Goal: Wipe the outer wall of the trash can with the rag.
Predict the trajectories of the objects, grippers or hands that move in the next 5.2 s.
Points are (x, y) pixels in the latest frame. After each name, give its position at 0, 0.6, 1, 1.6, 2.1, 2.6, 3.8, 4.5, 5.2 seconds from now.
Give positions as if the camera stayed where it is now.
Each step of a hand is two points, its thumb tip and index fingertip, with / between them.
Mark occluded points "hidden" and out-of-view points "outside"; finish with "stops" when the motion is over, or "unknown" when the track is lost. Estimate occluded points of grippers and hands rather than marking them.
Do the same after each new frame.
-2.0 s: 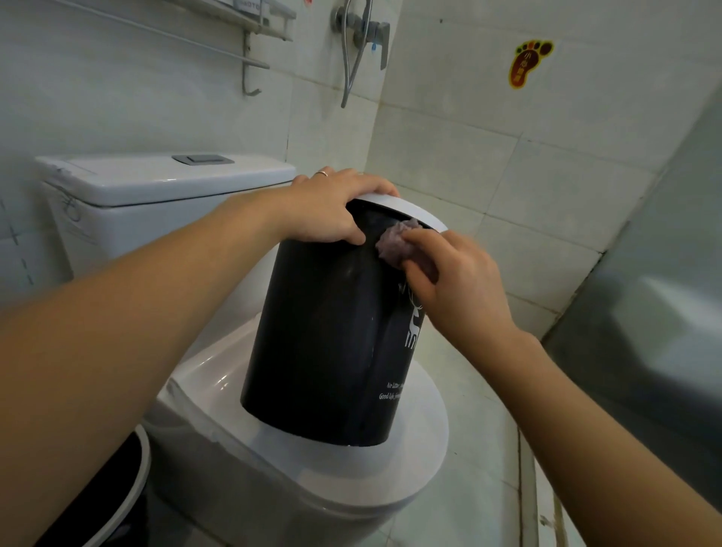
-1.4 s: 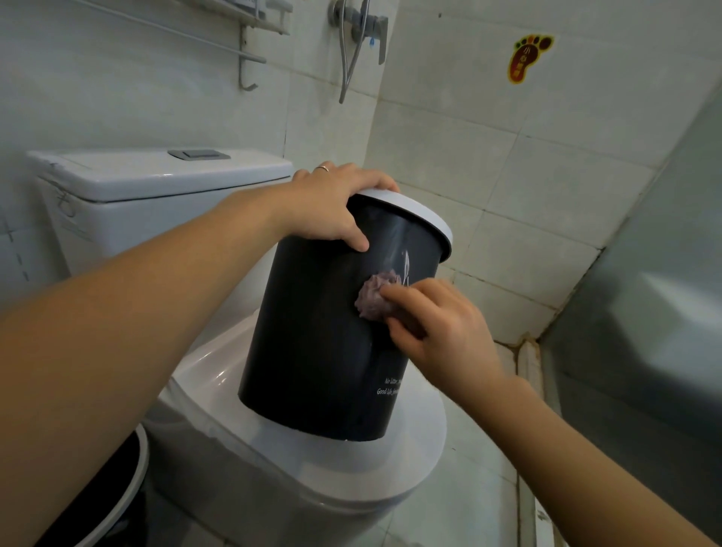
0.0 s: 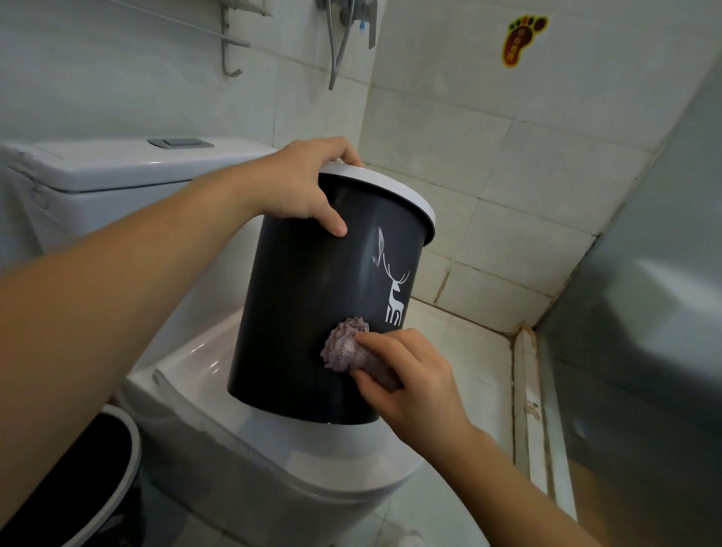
black trash can with deer print: (325, 298) (324, 298) (321, 304) (323, 305) (324, 308) (323, 310) (322, 307) (324, 297) (312, 320)
purple rag: (347, 345) (325, 388) (350, 288) (351, 285) (372, 234) (377, 218) (356, 273) (316, 425) (357, 363)
left hand: (344, 230)/(356, 172) (348, 237)/(375, 168) (349, 237)/(374, 168) (350, 239)/(372, 169) (347, 226)/(377, 171) (349, 226)/(380, 173) (336, 225)/(370, 173) (344, 232)/(369, 169) (300, 238)/(304, 224)
right hand: (360, 364)/(363, 336) (345, 398)/(336, 379) (368, 309)/(369, 284) (364, 307)/(366, 283) (380, 255)/(382, 229) (388, 237)/(386, 211) (376, 290)/(367, 266) (342, 434)/(324, 424) (355, 387)/(364, 351)

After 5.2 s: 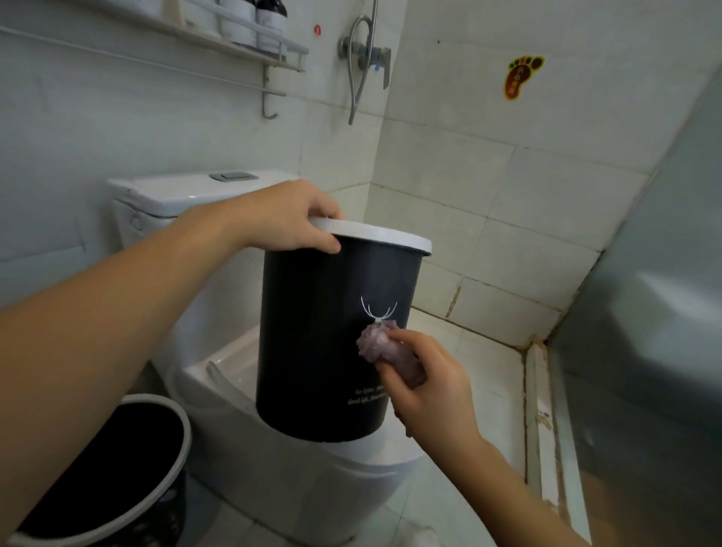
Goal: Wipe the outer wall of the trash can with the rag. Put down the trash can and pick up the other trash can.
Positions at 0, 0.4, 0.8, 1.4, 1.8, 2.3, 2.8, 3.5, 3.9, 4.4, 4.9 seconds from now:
black trash can with deer print: (334, 327) (325, 359) (278, 426) outside outside outside outside stops
purple rag: (382, 344) (405, 380) (368, 402) outside outside outside outside (287, 354) (302, 328) stops
left hand: (339, 250)/(342, 240) (301, 362)/(325, 356) (190, 537)/(230, 525) outside outside outside outside (292, 323)/(297, 295) (302, 310)/(301, 300) (291, 285)/(284, 272) (282, 296)/(272, 275)
right hand: (381, 363)/(387, 335) (390, 394)/(407, 368) (357, 399)/(370, 375) outside outside outside outside/(262, 535) (300, 328)/(303, 315) (313, 316)/(322, 305) (338, 302)/(336, 300) (338, 316)/(331, 290)

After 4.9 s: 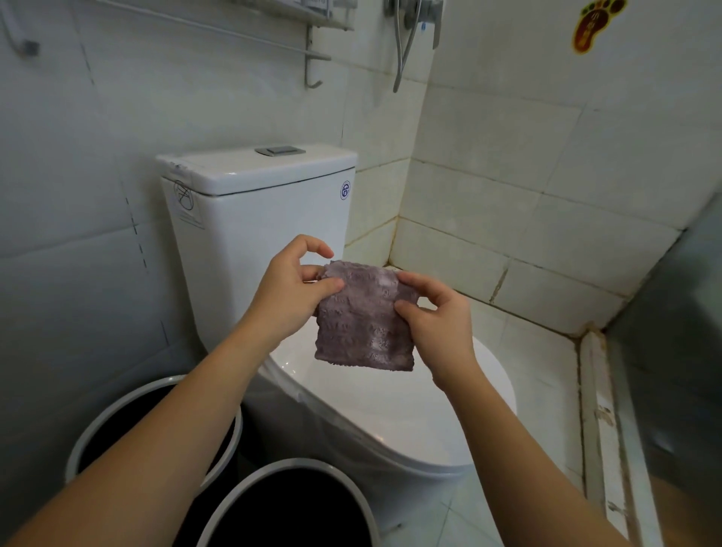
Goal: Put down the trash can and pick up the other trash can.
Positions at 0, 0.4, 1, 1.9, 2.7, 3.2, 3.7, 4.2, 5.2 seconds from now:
black trash can with white streaks: (135, 426) (135, 426) (135, 426) (135, 426) (135, 426) (163, 460) (160, 469) (137, 434) (338, 294)
purple rag: (364, 316) (367, 313) (354, 313) (353, 308) (303, 363) (279, 388) (283, 386) (320, 371) (477, 305)
left hand: (341, 281)/(332, 258) (365, 274)/(352, 254) (366, 274)/(351, 273) (343, 275)/(332, 259) (239, 393)/(232, 383) (178, 529)/(186, 486) (161, 497)/(180, 487) (135, 422)/(168, 410) (353, 208)/(389, 191)
right hand: (402, 304)/(395, 276) (382, 298)/(395, 254) (377, 299)/(353, 278) (353, 310)/(359, 300) (303, 340)/(305, 327) (276, 365)/(279, 355) (279, 366)/(285, 354) (319, 351)/(322, 340) (469, 296)/(477, 271)

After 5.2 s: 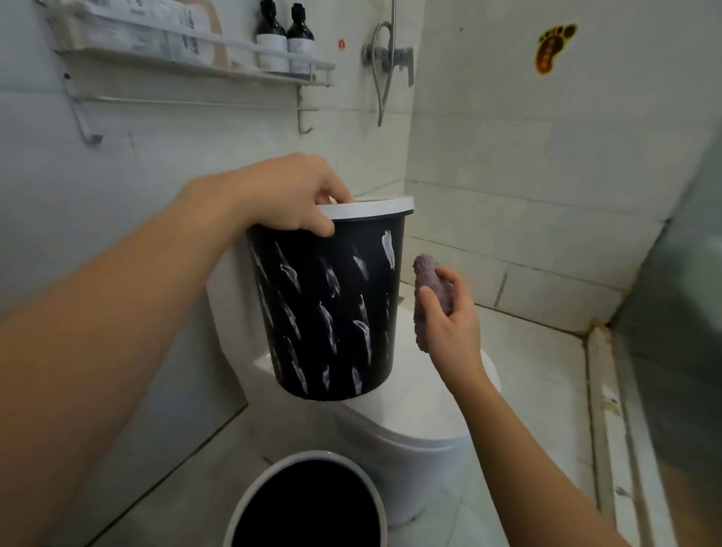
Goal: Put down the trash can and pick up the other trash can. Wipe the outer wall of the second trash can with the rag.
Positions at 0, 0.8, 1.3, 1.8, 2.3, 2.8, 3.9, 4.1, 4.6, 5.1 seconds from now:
black trash can with white streaks: (331, 299) (367, 248) (365, 244) (362, 246) (356, 248) (357, 248) (354, 250) (354, 250) (355, 249) (361, 253)
purple rag: (430, 293) (421, 257) (422, 228) (401, 213) (394, 212) (388, 208) (380, 238) (375, 282) (377, 275) (382, 260)
left hand: (327, 229)/(353, 215) (364, 218)/(381, 214) (385, 204)/(393, 198) (377, 202)/(385, 197) (375, 202)/(389, 194) (377, 201)/(382, 200) (369, 200)/(378, 198) (369, 200)/(376, 198) (379, 209)/(373, 201) (384, 206)/(393, 181)
right hand: (423, 287)/(428, 268) (420, 260)/(422, 244) (414, 235)/(430, 211) (399, 218)/(409, 205) (393, 221)/(402, 199) (391, 216)/(393, 197) (384, 250)/(383, 231) (382, 290)/(379, 274) (384, 285)/(381, 267) (386, 270)/(385, 252)

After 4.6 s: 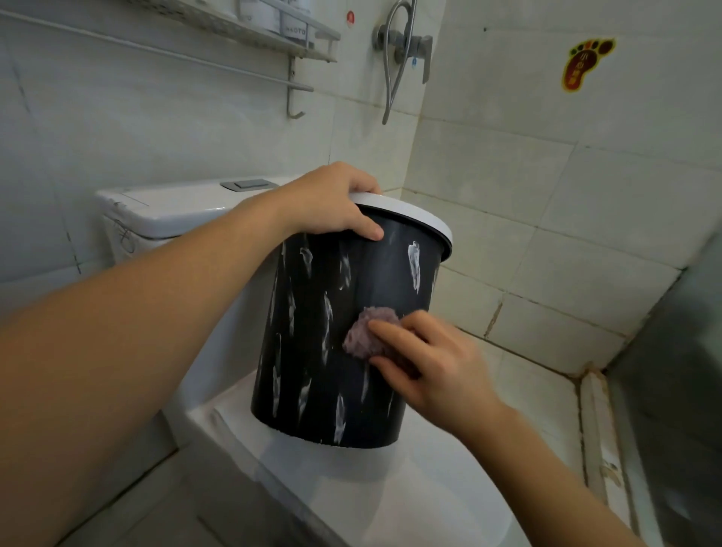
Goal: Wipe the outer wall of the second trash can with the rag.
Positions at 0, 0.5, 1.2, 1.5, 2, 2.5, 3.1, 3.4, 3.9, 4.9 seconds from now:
purple rag: (370, 333) (379, 312) (365, 368) (372, 341) (372, 343) (354, 361) (344, 415) (365, 371) (337, 436) (372, 425)
left hand: (382, 233)/(375, 220) (390, 229)/(406, 196) (385, 247)/(410, 193) (384, 249)/(409, 194) (383, 249)/(408, 193) (383, 248)/(409, 193) (380, 248)/(406, 192) (381, 249)/(407, 192) (382, 254)/(412, 200) (363, 255)/(396, 201)
right hand: (379, 350)/(378, 320) (384, 329)/(386, 299) (375, 383)/(371, 353) (379, 362)/(377, 328) (380, 364)/(380, 331) (364, 381)/(359, 354) (354, 433)/(345, 410) (376, 388)/(372, 362) (346, 452)/(338, 431) (382, 440)/(373, 414)

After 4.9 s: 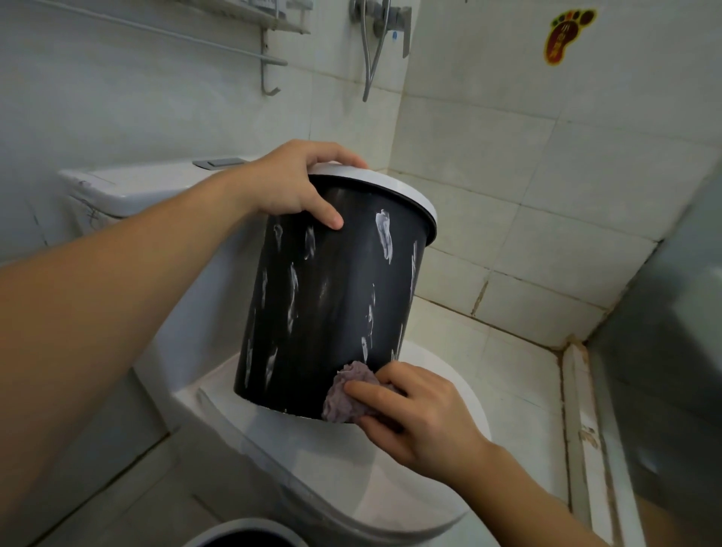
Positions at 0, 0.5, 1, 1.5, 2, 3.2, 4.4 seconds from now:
black trash can with white streaks: (331, 293) (329, 295) (334, 300) (331, 307) (334, 312) stops
purple rag: (350, 392) (347, 388) (354, 341) (349, 335) (363, 299) (390, 235) (391, 263)
left hand: (337, 229)/(368, 173) (363, 234)/(394, 172) (358, 234)/(387, 178) (358, 229)/(386, 174) (360, 213)/(399, 173) (352, 212)/(403, 184) (367, 229)/(403, 184)
right hand: (360, 406)/(351, 382) (359, 404)/(351, 378) (367, 356)/(359, 333) (363, 350)/(353, 327) (375, 316)/(368, 291) (395, 253)/(394, 226) (402, 277)/(398, 248)

